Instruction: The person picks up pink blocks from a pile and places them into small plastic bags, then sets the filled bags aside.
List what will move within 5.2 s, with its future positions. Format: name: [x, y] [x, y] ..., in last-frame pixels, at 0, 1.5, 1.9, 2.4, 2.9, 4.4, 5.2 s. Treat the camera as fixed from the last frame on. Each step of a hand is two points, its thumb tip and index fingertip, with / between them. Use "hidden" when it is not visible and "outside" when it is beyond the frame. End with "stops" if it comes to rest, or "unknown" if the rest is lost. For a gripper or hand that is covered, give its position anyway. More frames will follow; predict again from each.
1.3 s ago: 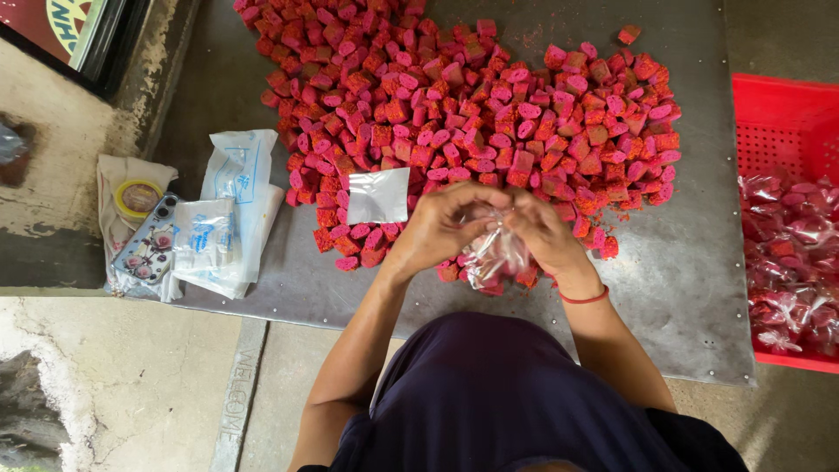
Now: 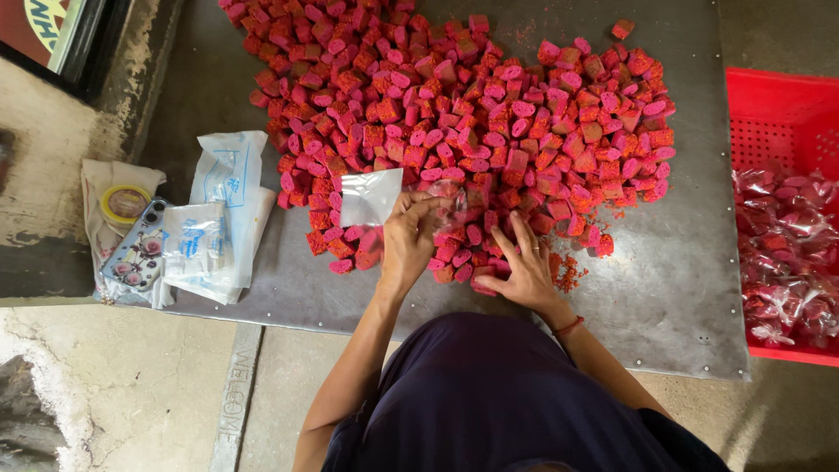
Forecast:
small clear plastic bag: [439, 210] [431, 219] [423, 219] [454, 194] [459, 204] [482, 155] [479, 129]
handful of pink blocks: hidden [524, 246] [537, 238] [520, 244] [515, 249] [508, 145] [520, 95]
left hand: [433, 213]/[448, 201] [448, 227]/[444, 197] [434, 230]/[429, 200] [484, 239]/[498, 197] [484, 247]/[479, 204] [492, 162]/[477, 115] [497, 110]/[507, 85]
right hand: [476, 282]/[493, 228] [505, 258]/[506, 243] [528, 242]/[532, 228] [531, 234]/[510, 210] [511, 230]/[495, 212] [510, 149]/[514, 127] [518, 98]/[528, 77]

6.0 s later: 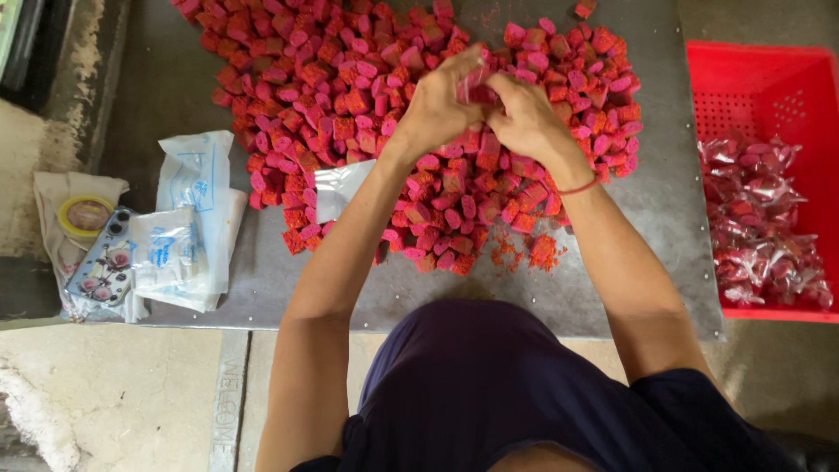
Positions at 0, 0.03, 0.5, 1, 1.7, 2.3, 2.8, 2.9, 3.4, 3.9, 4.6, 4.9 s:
small clear plastic bag: [472, 87] [475, 83] [460, 102] [486, 104] [488, 48] [461, 187] [488, 191] [493, 194] [462, 198] [454, 219] [459, 221] [480, 200]
handful of pink blocks: [477, 92] [480, 88] [457, 109] [486, 110] [486, 31] [461, 198] [488, 207] [494, 203] [458, 214] [451, 238] [447, 243] [472, 220]
left hand: [473, 108]/[477, 62] [473, 107]/[479, 63] [494, 74]/[489, 61] [508, 52]/[498, 63] [465, 97]/[466, 90] [466, 155]/[465, 162] [499, 183]/[489, 138] [501, 182]/[492, 144] [469, 172]/[470, 138] [475, 188]/[469, 178] [489, 204]/[485, 183] [460, 201]/[450, 173]
right hand: [488, 105]/[480, 80] [491, 106]/[479, 81] [539, 49]/[539, 68] [520, 63]/[509, 72] [542, 98]/[539, 98] [480, 144]/[474, 141] [497, 138]/[495, 135] [495, 142]/[492, 137] [480, 178]/[489, 169] [477, 193]/[481, 180] [520, 196]/[519, 193] [537, 169]/[531, 181]

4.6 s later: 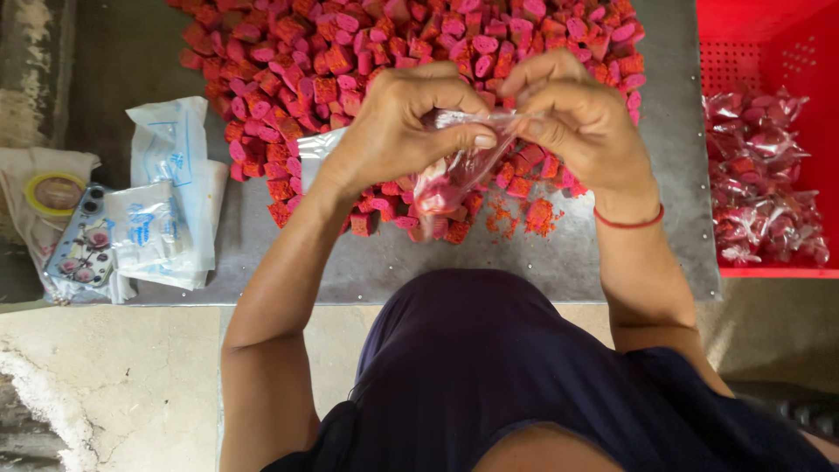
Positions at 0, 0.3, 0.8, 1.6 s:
small clear plastic bag: [456, 165] [478, 141] [490, 151] [473, 162]
handful of pink blocks: [443, 190] [470, 164] [490, 161] [472, 169]
left hand: [489, 144]/[484, 120] [456, 143]/[444, 110] [460, 102]/[454, 90] [468, 122]/[469, 107]
right hand: [523, 134]/[522, 131] [542, 103]/[535, 118] [527, 95]/[517, 99] [479, 112]/[474, 109]

